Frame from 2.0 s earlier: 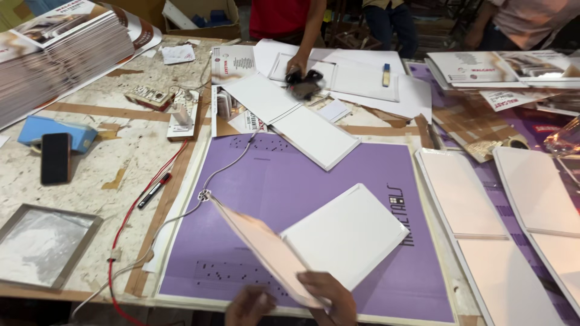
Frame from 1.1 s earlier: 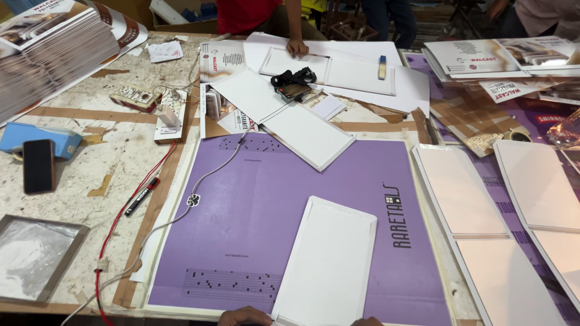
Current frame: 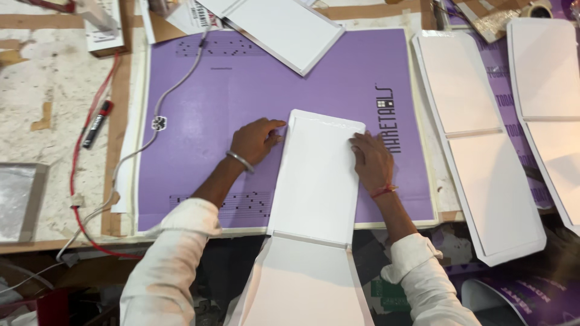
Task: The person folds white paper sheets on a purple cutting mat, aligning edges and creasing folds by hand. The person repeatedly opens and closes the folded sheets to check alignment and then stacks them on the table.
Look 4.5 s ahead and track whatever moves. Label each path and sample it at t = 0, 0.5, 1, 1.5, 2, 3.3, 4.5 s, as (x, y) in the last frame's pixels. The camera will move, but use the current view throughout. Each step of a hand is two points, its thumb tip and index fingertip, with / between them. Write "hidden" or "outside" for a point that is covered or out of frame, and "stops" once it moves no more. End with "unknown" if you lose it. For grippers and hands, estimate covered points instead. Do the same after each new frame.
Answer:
white two-panel folder cover: (310, 239) (312, 236) (310, 242) (304, 247) (301, 250) (301, 253) (311, 260)
left hand: (282, 141)/(284, 127) (286, 137)/(287, 119) (285, 139)/(285, 122) (280, 144)/(284, 122) (281, 147)/(278, 127) (293, 153)/(304, 132) (285, 175)/(270, 142)
right hand: (355, 148)/(352, 139) (352, 150)/(364, 136) (348, 156)/(360, 131) (346, 158)/(358, 134) (336, 156)/(343, 124) (333, 162)/(326, 139) (342, 148)/(347, 130)

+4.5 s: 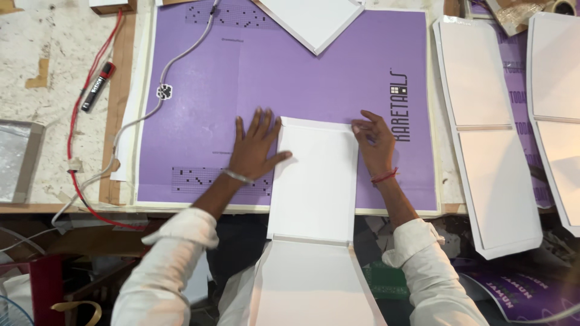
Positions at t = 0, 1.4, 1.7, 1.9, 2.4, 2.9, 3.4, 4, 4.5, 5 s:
white two-panel folder cover: (311, 238) (337, 169) (340, 139) (303, 138) (286, 197) (285, 236) (284, 232) (285, 230) (286, 227) (284, 225)
left hand: (293, 152)/(279, 116) (213, 207)/(212, 204) (265, 219)/(264, 213) (315, 214)/(306, 188) (293, 264)/(298, 243) (221, 244)/(239, 223) (229, 134)/(221, 122) (231, 133)/(223, 119) (237, 137)/(228, 123) (236, 127)/(225, 116)
right hand: (354, 129)/(361, 111) (471, 143)/(469, 129) (475, 181)/(478, 164) (409, 223)/(415, 204) (401, 185)/(400, 176) (301, 185)/(296, 176) (320, 134)/(315, 121) (302, 127)/(304, 107) (307, 131)/(309, 112) (304, 123)/(305, 88)

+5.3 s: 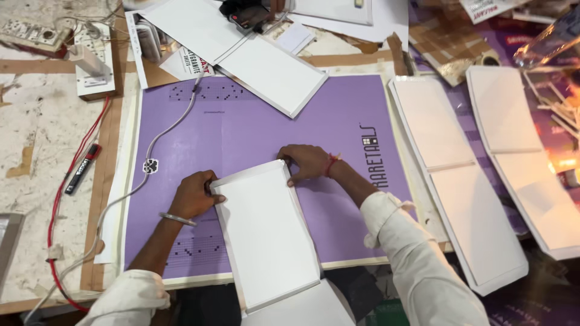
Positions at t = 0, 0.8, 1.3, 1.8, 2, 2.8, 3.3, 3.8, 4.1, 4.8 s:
white two-panel folder cover: (279, 276) (292, 295) (289, 297) (292, 297) (288, 298) (275, 299) (248, 87) (274, 118) stops
white two-panel folder cover: (451, 167) (451, 167) (451, 167) (451, 167) (451, 167) (451, 167) (451, 167) (451, 167) (440, 168) (290, 219)
left hand: (226, 198)/(217, 185) (268, 197)/(246, 171) (218, 206)/(205, 193) (235, 242)/(213, 223) (230, 243)/(209, 225) (237, 277)/(237, 271) (179, 88)/(168, 82) (294, 208)/(290, 197) (368, 218)/(368, 217) (218, 218)/(225, 191)
right hand: (289, 184)/(280, 158) (287, 184)/(274, 171) (284, 189)/(276, 179) (286, 191)/(276, 179) (289, 201)/(276, 180) outside (375, 142)/(390, 113) (466, 273)/(499, 251) (460, 275)/(464, 263) (320, 207)/(311, 155)

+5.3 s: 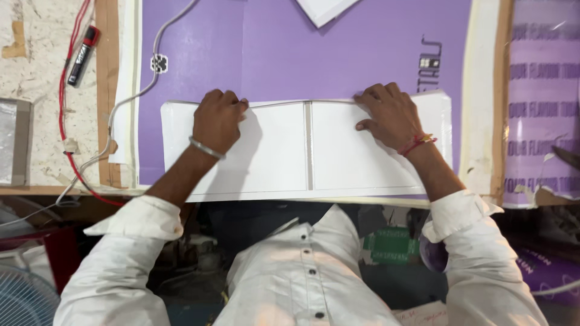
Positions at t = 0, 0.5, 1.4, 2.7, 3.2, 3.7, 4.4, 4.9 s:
white two-panel folder cover: (308, 147) (313, 156) (307, 154) (303, 169) (308, 155) (313, 159) (353, 35) (343, 137)
left hand: (244, 118)/(244, 104) (235, 156)/(213, 110) (308, 138)/(306, 115) (358, 157)/(353, 111) (240, 131)/(191, 110) (316, 259)/(315, 246) (212, 236)/(157, 178) (238, 142)/(229, 114)
right hand: (357, 127)/(358, 98) (364, 159)/(355, 114) (362, 155)/(345, 115) (405, 160)/(410, 117) (404, 154)/(402, 112) (291, 154)/(283, 112) (501, 14)/outside (368, 194)/(361, 179)

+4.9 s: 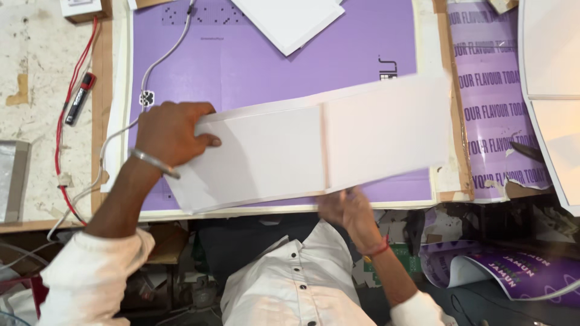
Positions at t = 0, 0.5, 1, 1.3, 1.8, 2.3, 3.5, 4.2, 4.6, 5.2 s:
white two-panel folder cover: (324, 147) (307, 146) (296, 157) (297, 159) (298, 162) (298, 162) (303, 168) (296, 164) (293, 159) (270, 176)
left hand: (221, 146)/(213, 121) (215, 136)/(211, 115) (223, 151)/(209, 126) (235, 160)/(229, 119) (276, 160)/(277, 126) (303, 145)/(300, 116) (339, 167)/(339, 126) (289, 149)/(259, 114) (255, 167)/(239, 150) (236, 210)/(244, 210)
right hand: (349, 193)/(341, 181) (346, 133)/(343, 89) (341, 143)/(337, 117) (338, 163)/(340, 119) (338, 164)/(341, 121) (339, 166)/(342, 123) (382, 163)/(390, 117) (379, 159)/(385, 125) (372, 149)/(377, 122) (246, 160)/(243, 134)

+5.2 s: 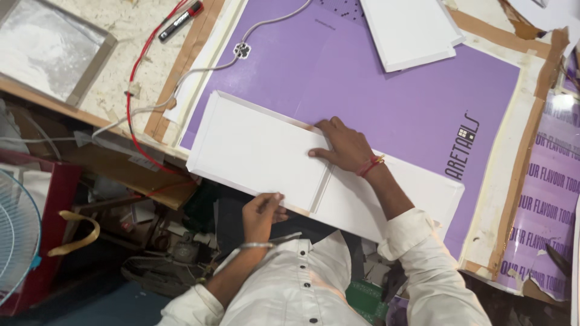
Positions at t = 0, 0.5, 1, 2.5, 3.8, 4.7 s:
white two-panel folder cover: (324, 177) (384, 129) (367, 173) (313, 230) (316, 228) (323, 238)
left hand: (278, 193)/(283, 196) (333, 174)/(363, 176) (340, 190)/(346, 180) (307, 133)/(310, 104) (326, 124)/(318, 89) (324, 149)/(318, 119)
right hand: (312, 152)/(318, 126) (440, 88)/(440, 86) (405, 174)/(397, 168) (374, 157)/(392, 133) (381, 157)/(405, 120) (365, 159)/(376, 135)

